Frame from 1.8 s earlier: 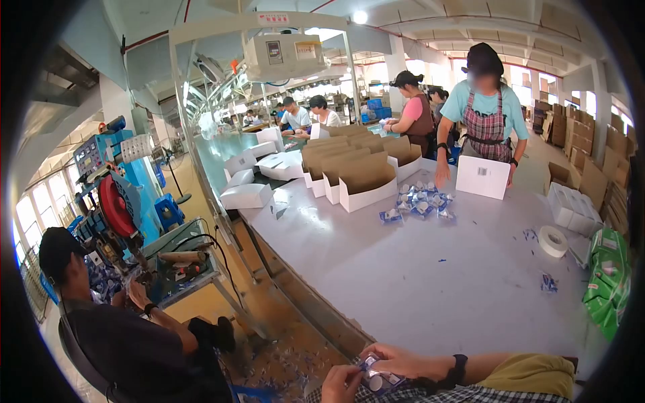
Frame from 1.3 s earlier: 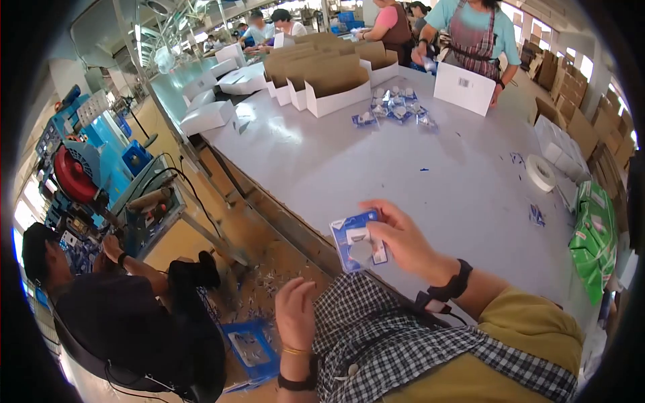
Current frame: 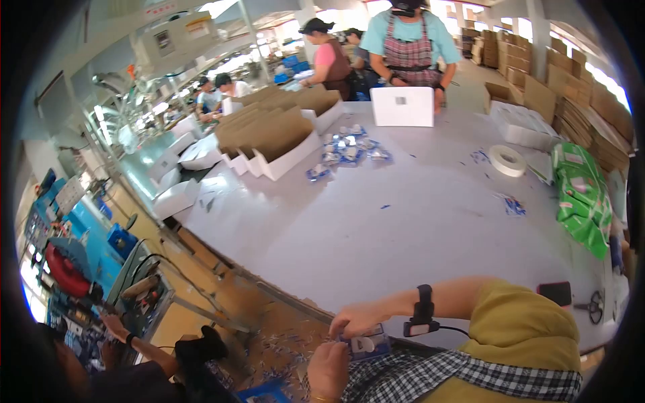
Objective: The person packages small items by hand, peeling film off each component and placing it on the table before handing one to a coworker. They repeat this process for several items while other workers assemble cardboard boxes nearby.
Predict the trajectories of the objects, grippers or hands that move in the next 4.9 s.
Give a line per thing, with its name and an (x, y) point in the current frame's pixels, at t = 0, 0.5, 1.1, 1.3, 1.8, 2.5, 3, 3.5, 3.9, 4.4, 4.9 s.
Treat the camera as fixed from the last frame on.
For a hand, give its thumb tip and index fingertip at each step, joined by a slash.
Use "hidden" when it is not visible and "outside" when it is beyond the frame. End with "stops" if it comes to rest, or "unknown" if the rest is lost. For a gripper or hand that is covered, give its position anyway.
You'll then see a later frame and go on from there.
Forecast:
blue blister pack with round white part: (367, 344) (328, 278) (335, 259) (358, 262) (364, 166) stops
blue blister pack with round white part: hidden hidden hidden hidden (312, 208) (323, 215) (339, 333) (358, 346) (353, 334) (337, 172) (337, 172)
left hand: (344, 351)/(344, 346) (349, 356)/(348, 353) (327, 372)/(327, 366) (330, 375)/(330, 371) (334, 374)/(332, 373) (321, 358)/(320, 353) (319, 331)/(310, 326) (327, 351)/(323, 348) (354, 368)/(352, 364) (302, 362)/(295, 351) (325, 374)/(327, 371)
right hand: (348, 338)/(334, 340) (318, 268)/(307, 263) (326, 239)/(316, 232) (349, 247)/(345, 244) (345, 210)/(331, 193) (332, 220)/(325, 214) (326, 323)/(325, 326) (333, 336)/(331, 339) (331, 332)/(329, 332) (373, 219)/(369, 218) (373, 238)/(368, 234)

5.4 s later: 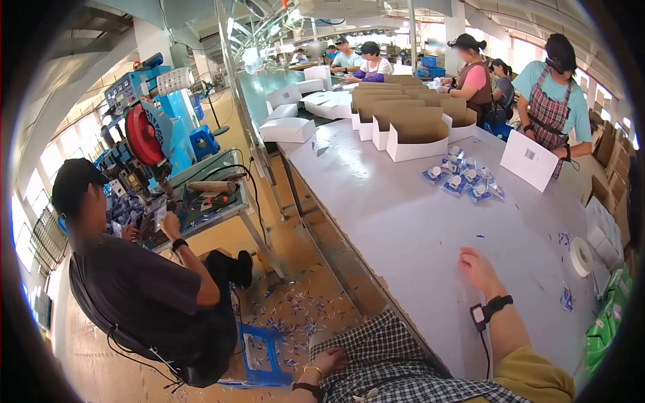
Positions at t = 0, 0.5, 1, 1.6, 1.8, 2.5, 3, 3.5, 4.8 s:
blue blister pack with round white part: hidden (316, 205) (316, 205) (425, 179) (412, 215) (392, 332) (391, 342) (397, 348) (375, 295)
left hand: (341, 353)/(344, 351) (341, 352)/(342, 352) (341, 351)/(342, 352) (336, 349)/(337, 352) (341, 327)/(343, 328) (379, 321)/(378, 317) (376, 335)/(378, 332) (377, 352)/(387, 342) (382, 323)/(381, 319)
right hand: (464, 256)/(461, 251) (450, 246)/(449, 230) (439, 213)/(433, 192) (424, 188)/(429, 181) (417, 207)/(416, 203) (390, 315)/(387, 319) (387, 319)/(382, 322) (387, 327)/(384, 331) (380, 304)/(381, 297)

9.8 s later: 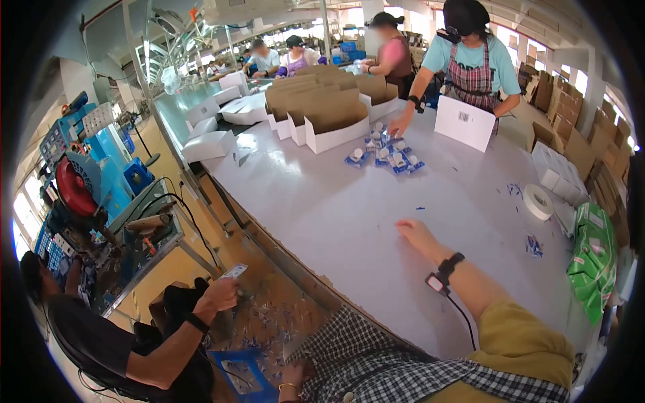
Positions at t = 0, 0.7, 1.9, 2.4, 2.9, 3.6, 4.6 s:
blue blister pack with round white part: (234, 272) (234, 272) (213, 261) (269, 212) (343, 297) (364, 342) (364, 325)
left hand: (304, 361)/(309, 362) (289, 365)/(295, 368) (291, 367)/(297, 370) (295, 364)/(301, 366) (302, 322)/(305, 320) (338, 330)/(331, 325) (340, 340)/(336, 334)
right hand: (399, 230)/(395, 228) (274, 267)/(262, 249) (226, 257)/(216, 251) (291, 206)/(282, 197) (346, 267)/(333, 247) (345, 332)/(350, 352) (343, 311)/(331, 317)

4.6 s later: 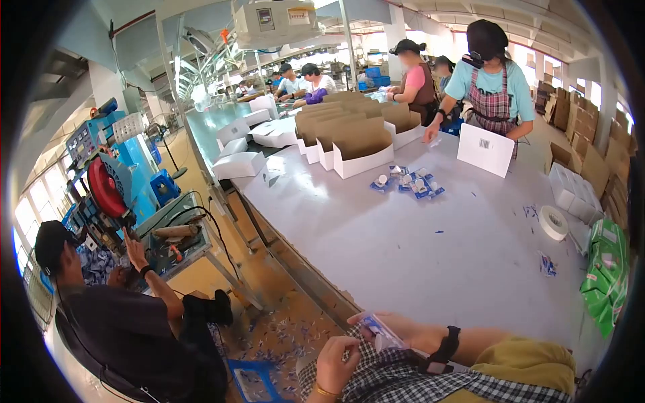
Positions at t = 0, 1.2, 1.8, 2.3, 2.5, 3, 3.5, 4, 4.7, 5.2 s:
blue blister pack with round white part: (381, 332) (406, 278) (468, 191) (468, 191) (468, 191) (468, 191) (468, 191) hidden hidden hidden
blue blister pack with round white part: hidden (309, 232) (309, 232) (329, 260) (335, 329) (363, 360) (356, 356) (360, 327) hidden hidden
left hand: (357, 348)/(354, 341) (360, 357)/(360, 353) (332, 352)/(333, 348) (324, 349)/(322, 342) (333, 344)/(329, 336) (350, 357)/(344, 351) (343, 356)/(338, 350) (362, 366)/(360, 358) (331, 370)/(332, 367) (333, 377)/(333, 377)
right hand: (362, 321)/(351, 326) (410, 269)/(404, 263) (381, 230)/(382, 213) (331, 258)/(329, 253) (336, 327)/(335, 322) (356, 349)/(353, 350) (354, 346)/(358, 343) (362, 305)/(359, 311) (411, 259)/(407, 253) (374, 236)/(370, 214)

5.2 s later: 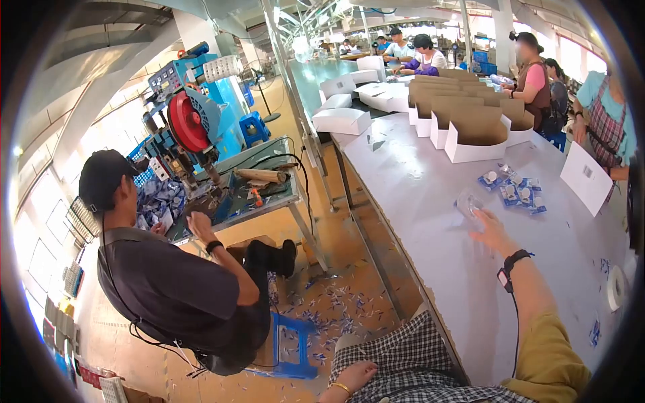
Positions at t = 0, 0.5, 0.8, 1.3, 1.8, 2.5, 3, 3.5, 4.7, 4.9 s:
blue blister pack with round white part: (468, 207) (453, 205) (436, 250) (408, 363) (415, 374) (430, 372) (518, 249) (545, 228) stops
blue blister pack with round white part: hidden hidden hidden hidden hidden (179, 213) (179, 213) (512, 218) (410, 374) (410, 374)
left hand: (376, 370)/(375, 369) (375, 366)/(374, 366) (378, 355)/(378, 350) (397, 361)/(395, 346) (402, 364)/(400, 358) (412, 373)/(412, 369) (376, 356)/(385, 344) (386, 360)/(388, 350) (393, 371)/(391, 364) (395, 373)/(394, 366)
right hand: (474, 237)/(476, 212) (455, 217)/(455, 202) (433, 255)/(428, 246) (412, 360)/(408, 357) (412, 363)/(412, 361) (425, 350)/(419, 348) (530, 258)/(525, 254) (512, 231)/(510, 216) (404, 364)/(402, 366) (404, 366)/(405, 366)

